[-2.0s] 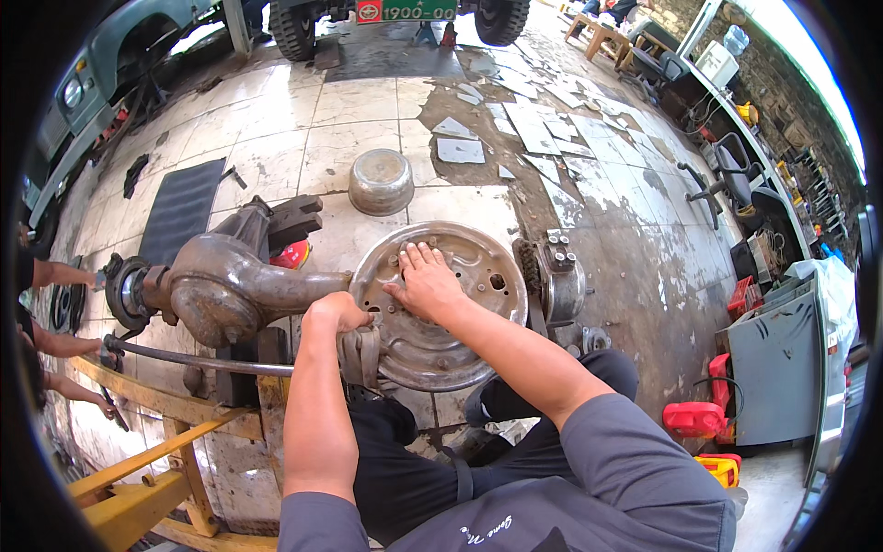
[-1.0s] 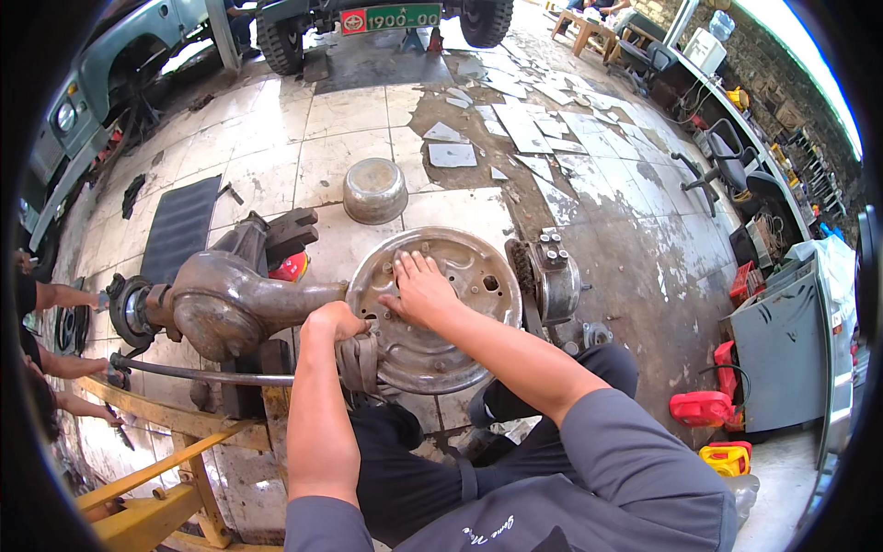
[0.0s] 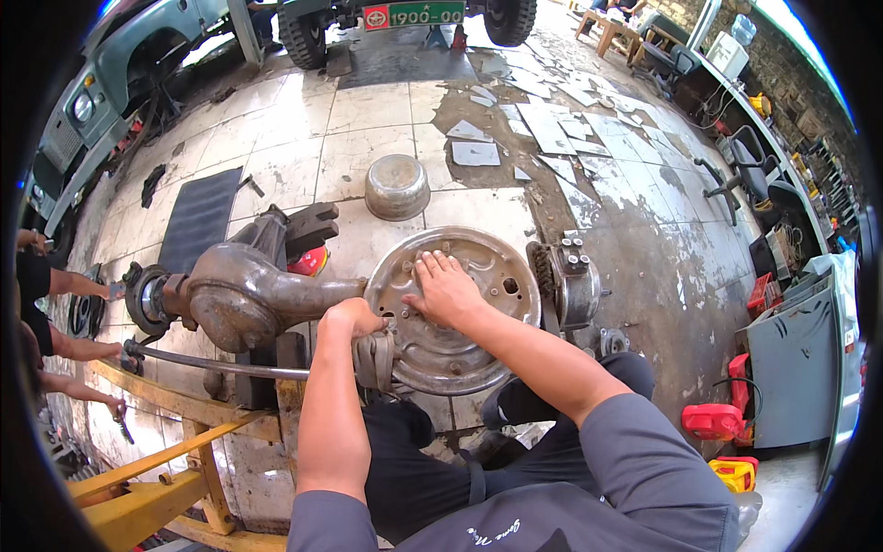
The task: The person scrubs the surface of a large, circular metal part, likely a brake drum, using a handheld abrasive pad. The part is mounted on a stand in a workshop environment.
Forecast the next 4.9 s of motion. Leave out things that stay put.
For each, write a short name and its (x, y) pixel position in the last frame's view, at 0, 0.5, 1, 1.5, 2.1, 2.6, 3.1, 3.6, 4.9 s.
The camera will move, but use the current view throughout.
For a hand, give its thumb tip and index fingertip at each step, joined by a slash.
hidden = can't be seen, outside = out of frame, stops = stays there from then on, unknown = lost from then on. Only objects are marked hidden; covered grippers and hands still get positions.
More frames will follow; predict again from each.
right hand: (403, 299)/(422, 258) (400, 299)/(421, 260) (400, 292)/(419, 251) (404, 300)/(421, 262) (406, 298)/(421, 260) (399, 288)/(420, 252) (404, 291)/(420, 255) (398, 297)/(416, 261) (428, 218)/(429, 220)

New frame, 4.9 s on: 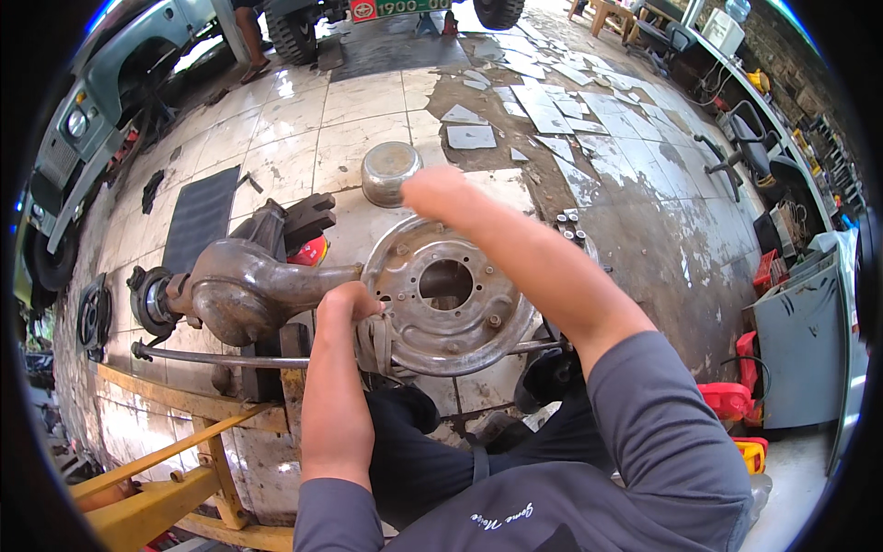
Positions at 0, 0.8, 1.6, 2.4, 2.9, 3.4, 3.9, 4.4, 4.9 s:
right hand: (418, 201)/(419, 203) (391, 267)/(400, 235) (391, 274)/(398, 242) (397, 273)/(404, 232) (403, 280)/(408, 223) (411, 274)/(411, 230) (410, 276)/(416, 244) (407, 272)/(415, 238) (405, 274)/(414, 237)

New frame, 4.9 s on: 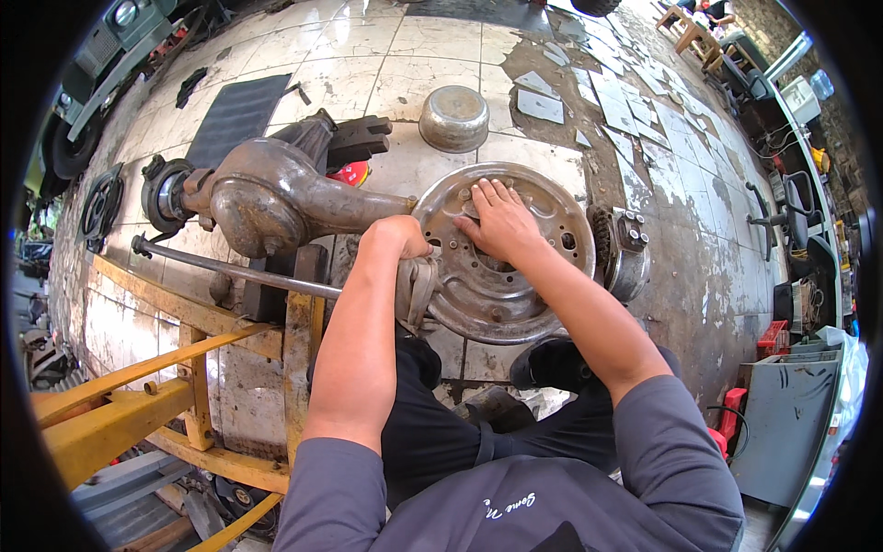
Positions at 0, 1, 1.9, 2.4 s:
right hand: (461, 222)/(479, 187) (480, 210)/(481, 188) (468, 212)/(481, 178) (475, 203)/(478, 179)

